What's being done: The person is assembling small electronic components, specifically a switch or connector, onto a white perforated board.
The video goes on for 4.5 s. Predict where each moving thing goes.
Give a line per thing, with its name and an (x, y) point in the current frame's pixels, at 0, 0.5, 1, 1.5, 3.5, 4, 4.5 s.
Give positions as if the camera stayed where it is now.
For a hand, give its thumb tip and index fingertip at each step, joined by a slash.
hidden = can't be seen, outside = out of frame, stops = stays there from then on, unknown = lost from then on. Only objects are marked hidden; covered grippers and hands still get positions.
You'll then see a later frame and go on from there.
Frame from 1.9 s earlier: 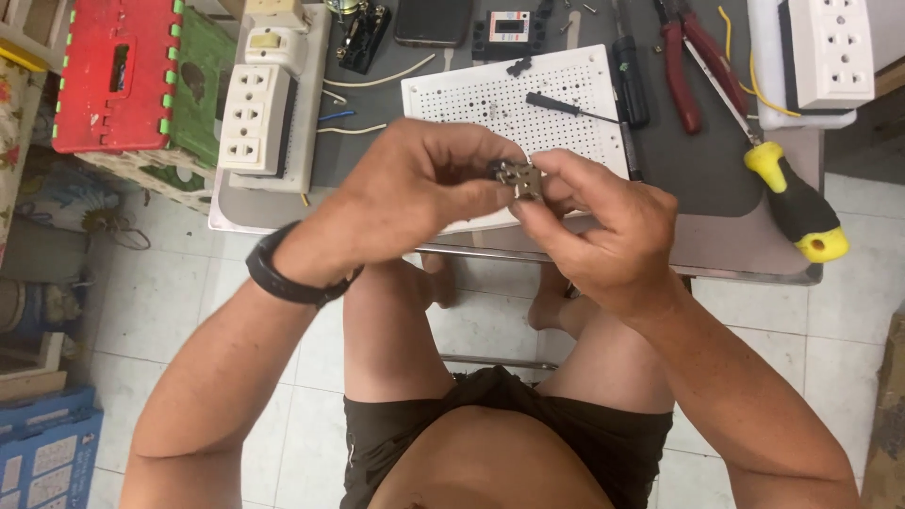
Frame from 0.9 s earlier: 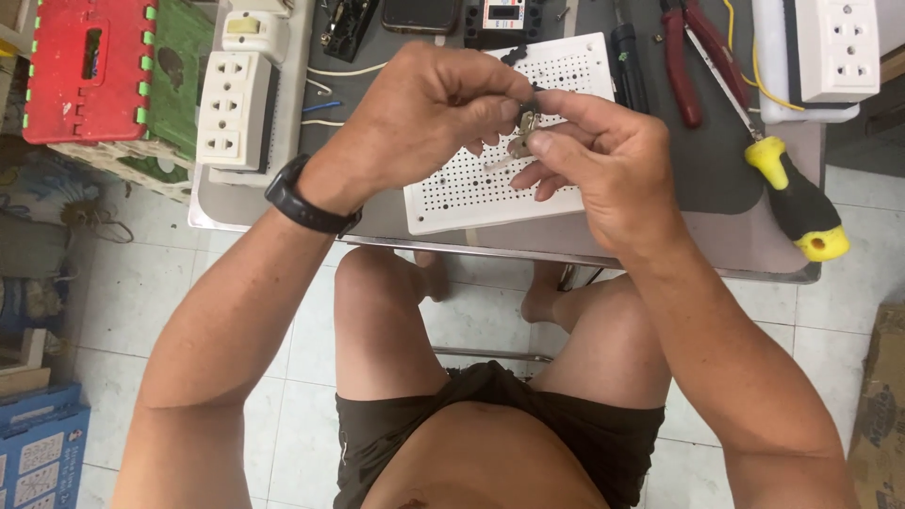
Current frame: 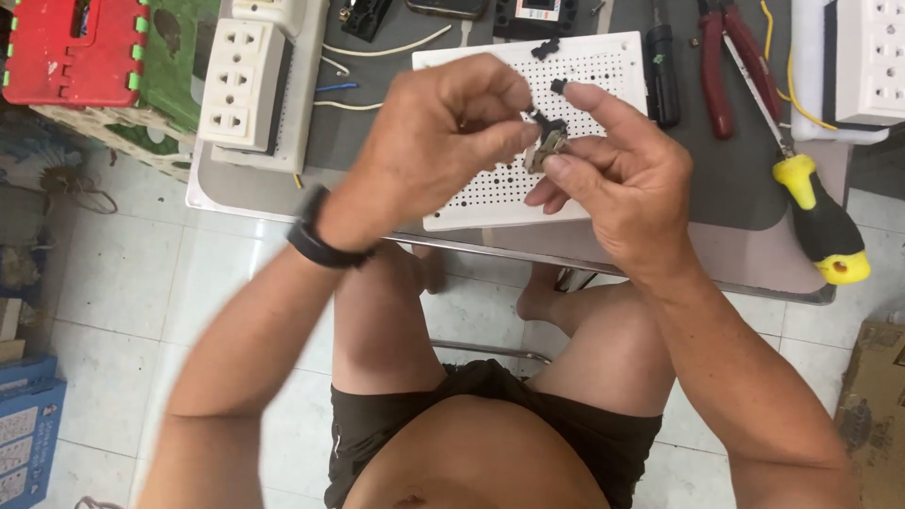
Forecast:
metal switch mechanism with black and white levers: (546, 143) (574, 133) (661, 119) (722, 130) hidden (777, 220) (627, 149)
black switch base with terminals: (365, 16) (365, 16) (365, 16) (365, 16) outside (510, 130) (550, 167)
left hand: (536, 129)/(520, 118) (529, 210)/(532, 159) (422, 126)/(447, 100) (441, 59)/(468, 77) (377, 15)/outside (487, 152)/(523, 52) (415, 149)/(414, 87)
right hand: (547, 161)/(566, 88) (578, 152)/(589, 97) (659, 138)/(684, 80) (717, 154)/(752, 95) unknown

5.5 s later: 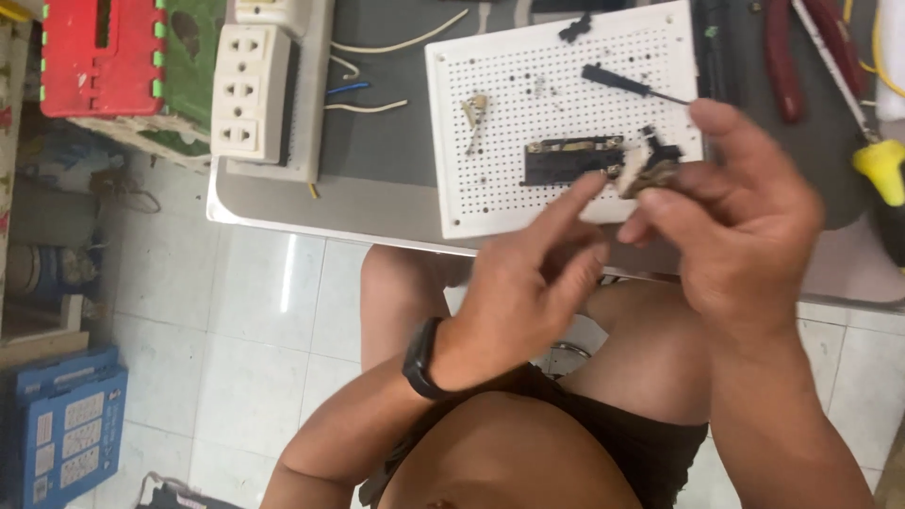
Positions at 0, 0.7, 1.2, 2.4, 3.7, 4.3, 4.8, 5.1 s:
metal switch mechanism with black and white levers: (648, 164) (703, 132) (712, 156) (710, 169) (721, 170) (745, 169) (729, 169) (722, 170)
brass contact strip: (474, 134) hidden hidden (492, 176) (572, 169) stops
left hand: (597, 255)/(592, 177) (471, 94)/(449, 121) (475, 90)/(501, 84) (468, 186)/(454, 189) (501, 163)/(513, 143) (482, 183)/(515, 118) (539, 185)/(538, 136) (538, 186)/(530, 140)
right hand: (645, 195)/(691, 107) (700, 156)/(754, 77) (701, 171)/(777, 112) (698, 183)/(773, 130) (709, 184)/(794, 130) (733, 192)/(815, 144) (719, 190)/(798, 134) (712, 190)/(792, 134)

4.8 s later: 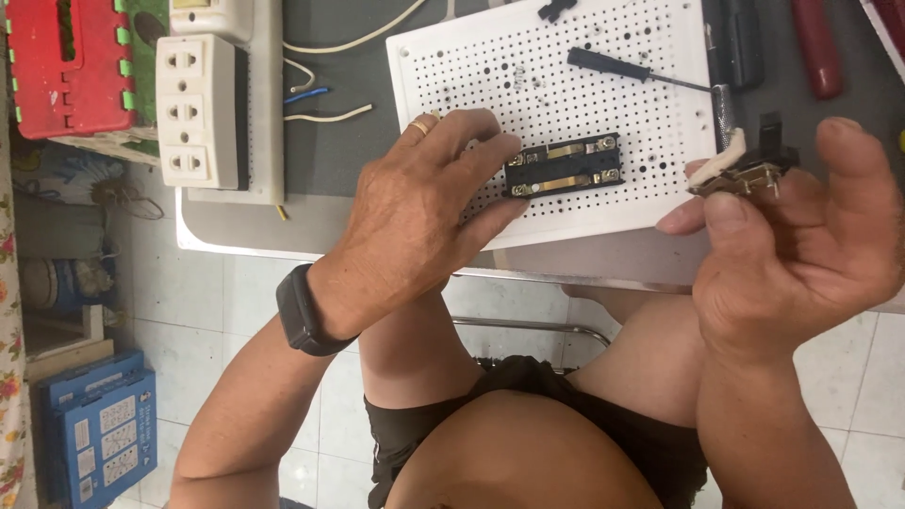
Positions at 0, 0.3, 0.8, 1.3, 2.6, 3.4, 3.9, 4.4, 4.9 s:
metal switch mechanism with black and white levers: (744, 167) (734, 170) (734, 172) (656, 160) (545, 181) (560, 208) (554, 225) (536, 219) (544, 233)
black switch base with terminals: (563, 165) (557, 166) (560, 166) (525, 216) stops
left hand: (520, 197)/(513, 143) (518, 199)/(505, 147) (529, 196)/(547, 135) (585, 199)/(606, 106) (509, 208)/(568, 128) (560, 216)/(589, 196) (545, 239)/(571, 216) (491, 250)/(519, 247) (511, 265)/(525, 259)
right hand: (732, 190)/(830, 125) (723, 192)/(822, 127) (721, 190)/(824, 128) (652, 180)/(745, 100) (558, 198)/(585, 79) (538, 221)/(567, 171) (533, 231)/(561, 198) (519, 249)/(564, 212) (529, 266)/(569, 234)

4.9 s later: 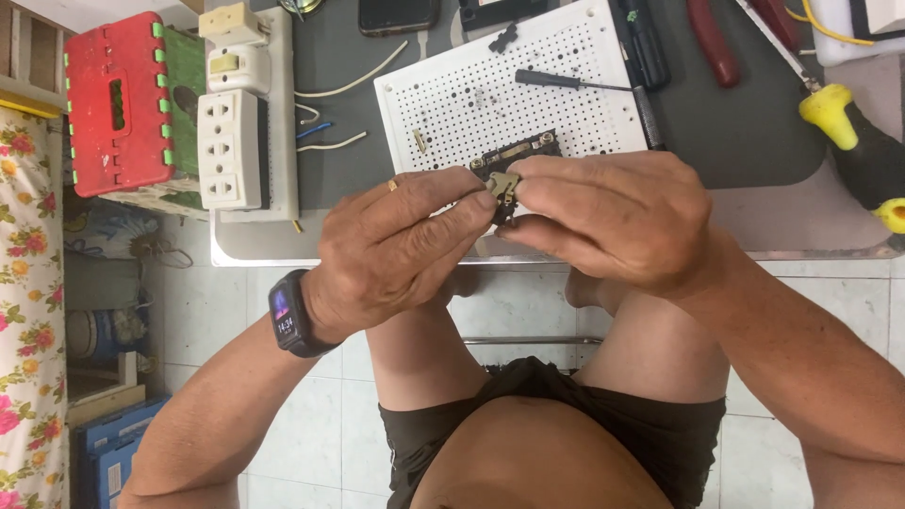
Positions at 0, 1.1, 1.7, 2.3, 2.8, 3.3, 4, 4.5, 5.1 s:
metal switch mechanism with black and white levers: (502, 191) (524, 186) (534, 162) (538, 152) (542, 170) (547, 172) (561, 171) (560, 182) (567, 213)
left hand: (479, 218)/(484, 204) (495, 196)/(522, 151) (516, 188)/(525, 139) (521, 180)/(516, 124) (527, 176)/(535, 134) (529, 186)/(533, 153) (538, 195)/(543, 162) (530, 196)/(547, 194) (532, 217)/(532, 219)
right hand: (497, 223)/(523, 192) (497, 208)/(546, 170) (521, 180)/(551, 152) (535, 170)/(564, 158) (559, 174)/(567, 155) (543, 172)/(567, 155) (552, 184)/(579, 161) (554, 213)/(581, 184) (574, 239)/(595, 216)

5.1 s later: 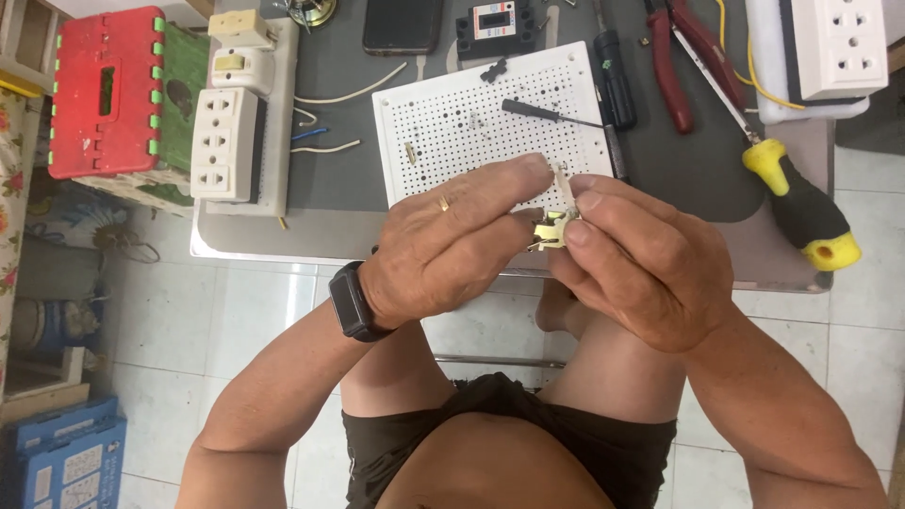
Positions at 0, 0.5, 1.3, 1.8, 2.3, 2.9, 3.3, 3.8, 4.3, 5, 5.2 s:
metal switch mechanism with black and white levers: (553, 223) (540, 219) (523, 245) (526, 241) (534, 207) (525, 234) (524, 233) (540, 203) (536, 175) (536, 173) (531, 185)
left hand: (522, 223)/(521, 226) (527, 246)/(535, 203) (521, 252)/(524, 240) (528, 265)/(535, 218) (516, 228)/(529, 170) (509, 254)/(526, 198) (509, 256)/(519, 200) (513, 211)/(543, 166) (516, 190)/(533, 142) (519, 194)/(538, 158) (512, 208)/(529, 168)
right hand: (556, 249)/(577, 228) (537, 248)/(568, 215) (519, 268)/(547, 231) (534, 250)/(544, 223) (532, 220)/(552, 205) (538, 243)/(543, 219) (538, 245)/(536, 214) (541, 198)/(557, 198) (539, 198)/(552, 180) (548, 185)/(547, 168) (543, 194)/(542, 183)

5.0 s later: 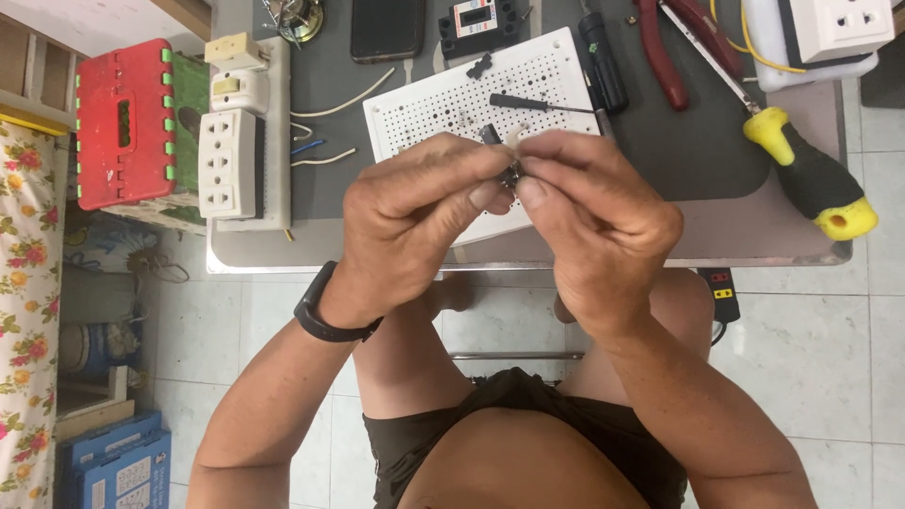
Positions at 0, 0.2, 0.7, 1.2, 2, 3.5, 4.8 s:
metal switch mechanism with black and white levers: (509, 170) (506, 182) (496, 196) (507, 183) (523, 179) (535, 170) (535, 130)
left hand: (493, 192)/(505, 155) (488, 205)/(499, 165) (483, 213)/(495, 175) (490, 225)/(494, 154) (494, 184)/(515, 148) (504, 159)/(519, 176) (503, 119)/(518, 153)
right hand: (525, 180)/(522, 163) (521, 189)/(519, 179) (509, 204)/(507, 192) (527, 190)/(522, 182) (547, 179)/(532, 166) (534, 194)/(530, 211) (523, 157)/(543, 193)

